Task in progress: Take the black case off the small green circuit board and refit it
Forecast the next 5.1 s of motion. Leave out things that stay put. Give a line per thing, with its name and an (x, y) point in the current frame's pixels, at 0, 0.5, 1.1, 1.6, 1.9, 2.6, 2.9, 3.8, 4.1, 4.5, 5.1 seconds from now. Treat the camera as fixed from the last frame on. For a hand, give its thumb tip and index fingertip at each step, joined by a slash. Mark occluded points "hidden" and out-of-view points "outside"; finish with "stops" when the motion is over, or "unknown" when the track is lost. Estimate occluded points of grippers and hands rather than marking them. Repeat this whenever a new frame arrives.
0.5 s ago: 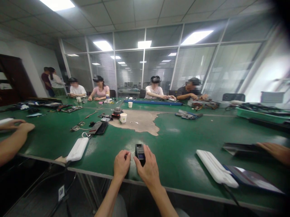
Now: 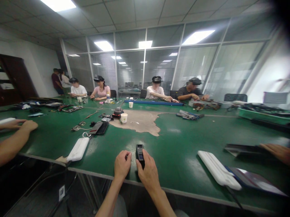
black plastic case: (140, 156) (153, 148) (155, 156) (156, 156) (155, 155) (140, 155) (141, 156) (153, 152) (154, 155) (154, 155) (143, 150)
right hand: (138, 161)/(142, 150) (151, 153)/(156, 143) (153, 161)/(160, 151) (154, 161)/(160, 151) (154, 159)/(158, 150) (139, 159)/(142, 148) (139, 161)/(147, 149) (153, 155)/(156, 146) (154, 159)/(157, 150) (153, 160)/(159, 150) (143, 155)/(145, 145)

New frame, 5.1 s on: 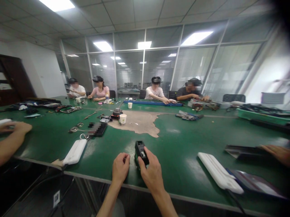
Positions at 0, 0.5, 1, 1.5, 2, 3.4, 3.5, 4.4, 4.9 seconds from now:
black plastic case: (142, 153) (139, 160) (140, 159) (156, 152) (154, 157) (138, 156) (138, 159) (150, 150) (152, 160)
left hand: (129, 156)/(130, 159) (129, 155)/(131, 159) (129, 156)/(131, 159) (129, 156)/(130, 159) (129, 156)/(130, 159) (128, 156)/(130, 159) (128, 156)/(130, 158) (131, 158)/(133, 156) (134, 166)/(133, 154)
right hand: (142, 158)/(144, 147) (138, 166)/(143, 153) (139, 163)/(142, 152) (155, 156)/(160, 147) (154, 162)/(158, 152) (137, 162)/(141, 151) (137, 163)/(141, 153) (149, 154)/(154, 144) (151, 164)/(158, 155)

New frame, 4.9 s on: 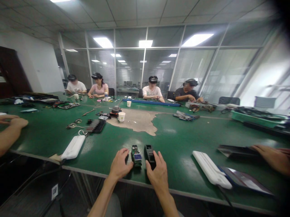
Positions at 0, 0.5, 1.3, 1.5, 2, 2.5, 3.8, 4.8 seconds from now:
black plastic case: (150, 156) (150, 156) (135, 153) (136, 153) (136, 153) (150, 150) (152, 154) (136, 151)
left hand: (131, 162)/(130, 150) (137, 170)/(130, 150) (131, 162)/(130, 151) (131, 164)/(130, 149) (130, 162)/(131, 150) (131, 162)/(132, 151) (129, 152)/(130, 154) (129, 152)/(130, 154)
right hand: (148, 161)/(155, 152) (148, 160)/(154, 151) (135, 156)/(139, 146) (135, 158)/(140, 149) (135, 155)/(139, 147) (150, 154)/(154, 146) (151, 157)/(157, 150) (134, 154)/(139, 145)

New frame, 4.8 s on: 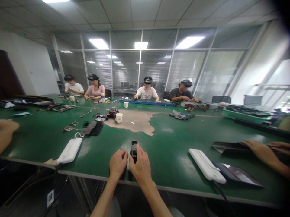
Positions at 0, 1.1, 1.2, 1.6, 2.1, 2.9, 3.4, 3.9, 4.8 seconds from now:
black plastic case: (134, 151) (136, 146) (141, 144) (151, 153) (151, 153) (144, 148) (135, 149) (134, 154) (146, 147)
left hand: (127, 153)/(128, 155) (127, 150)/(128, 151) (127, 150)/(128, 151) (127, 149)/(128, 152) (127, 150)/(129, 152) (127, 149)/(128, 152) (127, 149)/(128, 150) (126, 150)/(128, 146) (126, 149)/(127, 152)
right hand: (132, 155)/(137, 145) (134, 151)/(139, 141) (139, 150)/(145, 140) (149, 155)/(154, 147) (148, 156)/(157, 146) (143, 152)/(146, 142) (133, 154)/(136, 143) (131, 159)/(136, 147) (144, 151)/(149, 142)

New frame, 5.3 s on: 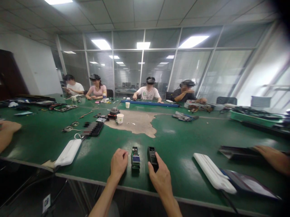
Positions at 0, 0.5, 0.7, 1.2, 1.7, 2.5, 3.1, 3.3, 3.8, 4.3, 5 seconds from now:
black plastic case: (153, 158) (154, 158) (154, 158) (154, 158) (154, 158) (154, 158) (154, 158) (154, 158) (154, 159) (140, 154) (134, 150)
right hand: (151, 163)/(156, 153) (151, 162)/(161, 152) (152, 162)/(163, 152) (162, 162)/(165, 154) (157, 161)/(163, 153) (163, 162)/(165, 154) (153, 163)/(164, 152) (153, 163)/(164, 152) (151, 163)/(160, 154) (138, 155)/(146, 148) (131, 154)/(137, 144)

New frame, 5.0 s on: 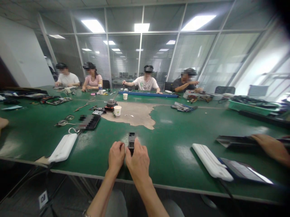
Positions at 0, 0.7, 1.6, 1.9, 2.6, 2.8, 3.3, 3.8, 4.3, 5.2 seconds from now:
black plastic case: (132, 143) (131, 149) (149, 149) (149, 150) (141, 143) (134, 145) (131, 151) (132, 150) (149, 147) (152, 151)
right hand: (129, 148)/(135, 138) (130, 154)/(134, 143) (146, 152)/(159, 143) (145, 154)/(157, 144) (139, 147)/(149, 137) (131, 147)/(141, 136) (129, 156)/(137, 143) (129, 154)/(137, 144) (147, 151)/(157, 143) (148, 154)/(162, 146)

